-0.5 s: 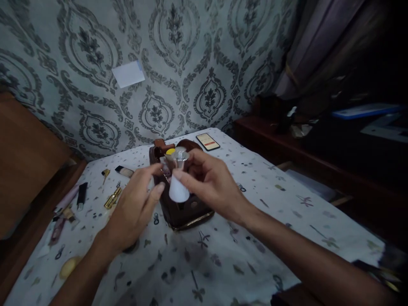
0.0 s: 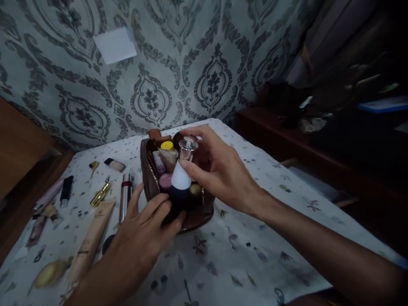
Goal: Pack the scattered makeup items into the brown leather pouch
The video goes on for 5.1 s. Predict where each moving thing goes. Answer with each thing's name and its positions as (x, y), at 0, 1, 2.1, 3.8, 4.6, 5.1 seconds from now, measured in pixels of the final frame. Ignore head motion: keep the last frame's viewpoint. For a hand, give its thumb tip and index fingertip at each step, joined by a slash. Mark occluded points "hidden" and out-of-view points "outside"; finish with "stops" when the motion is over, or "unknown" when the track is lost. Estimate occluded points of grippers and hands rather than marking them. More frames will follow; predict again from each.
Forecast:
white bottle with silver cap: (184, 166) (190, 194) (192, 196) (190, 190) stops
round pale yellow jar: (50, 274) (50, 274) (50, 274) (50, 274) (71, 239) (74, 237)
left hand: (160, 222)/(183, 214) (167, 225)/(184, 218) (167, 226)/(178, 212) (68, 270)/(80, 252) (64, 247)/(71, 229) (47, 217)/(51, 213)
right hand: (181, 162)/(179, 135) (189, 193)/(181, 193) (199, 198)/(192, 194) (129, 266)/(106, 279) (117, 245)/(103, 238) (120, 244)/(103, 232)

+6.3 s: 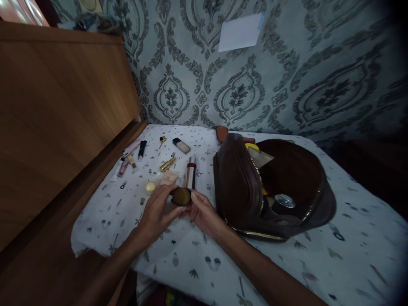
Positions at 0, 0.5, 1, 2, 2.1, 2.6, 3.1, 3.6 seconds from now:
small amber jar with black lid: (181, 196) (180, 197) (207, 213) (287, 161) (272, 166) (267, 178) (278, 176) (269, 179)
left hand: (184, 205)/(179, 187) (178, 207)/(177, 188) (195, 209)/(200, 189) (251, 195)/(281, 189) (252, 197)/(276, 189) (245, 196)/(264, 186) (228, 196)/(257, 185) (229, 194)/(260, 187)
right hand: (190, 193)/(182, 196) (185, 205)/(180, 187) (214, 229)/(216, 201) (292, 169)/(287, 153) (276, 175)/(270, 162) (271, 188)/(270, 182) (287, 183)/(278, 178) (280, 183)/(270, 181)

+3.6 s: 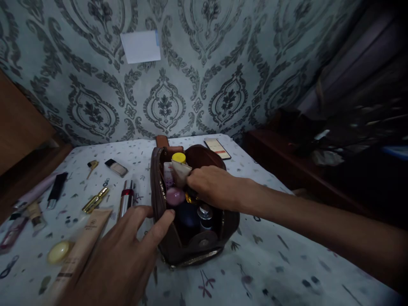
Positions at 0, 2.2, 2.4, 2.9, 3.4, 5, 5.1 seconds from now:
round pale yellow jar: (59, 252) (59, 252) (60, 249) (60, 241) (61, 232) (158, 225) (200, 184)
left hand: (139, 236)/(170, 213) outside (39, 265)/(64, 240) (54, 249)/(67, 234) (33, 237)/(62, 217) (113, 262)/(123, 229) (135, 263)/(155, 237)
right hand: (199, 192)/(193, 190) (110, 254)/(109, 246) (109, 246)/(108, 226) (108, 242)/(103, 231) (102, 243)/(100, 231) unknown

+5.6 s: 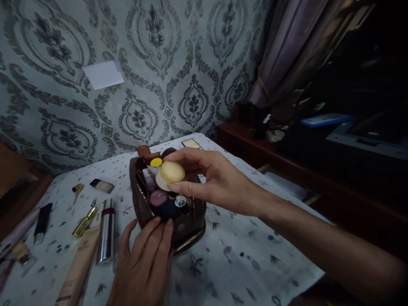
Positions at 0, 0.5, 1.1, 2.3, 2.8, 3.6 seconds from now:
round pale yellow jar: (171, 175) (175, 179) (178, 188) (180, 192) (181, 192) (178, 195)
left hand: (164, 246)/(172, 225) (167, 249)/(182, 241) (167, 243)/(179, 241) (173, 245)/(179, 240) (171, 243)/(180, 239) (169, 243)/(179, 239)
right hand: (169, 187)/(164, 169) (178, 186)/(179, 184) (185, 187)/(185, 190) (183, 192)/(184, 192) (183, 192)/(183, 191) (174, 166)/(181, 171)

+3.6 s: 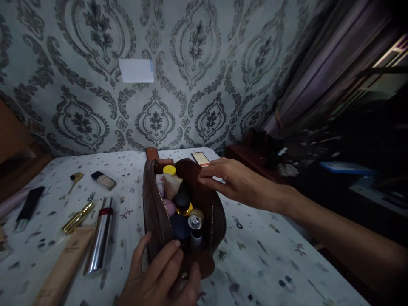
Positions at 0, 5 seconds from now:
left hand: (181, 273)/(192, 269) (87, 225)/(91, 222)
right hand: (199, 181)/(204, 188) (194, 303)/(179, 279)

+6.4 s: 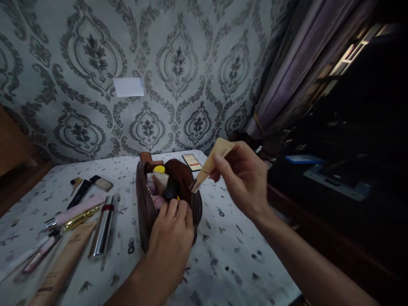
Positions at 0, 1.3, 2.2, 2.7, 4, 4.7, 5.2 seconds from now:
slim cream tube with silver cap: (211, 163) (183, 177) (181, 177) stops
left hand: (186, 221)/(187, 210) (199, 220)/(186, 205) (201, 221)/(187, 204) (202, 221)/(187, 203) (196, 221)/(194, 208) (167, 245)/(176, 237) (167, 247)/(176, 240)
right hand: (213, 154)/(218, 159) (182, 169)/(180, 167) (183, 164)/(180, 158) (188, 166)/(183, 168) (187, 168)/(185, 171) (186, 172)/(179, 174) (179, 168)/(182, 171)

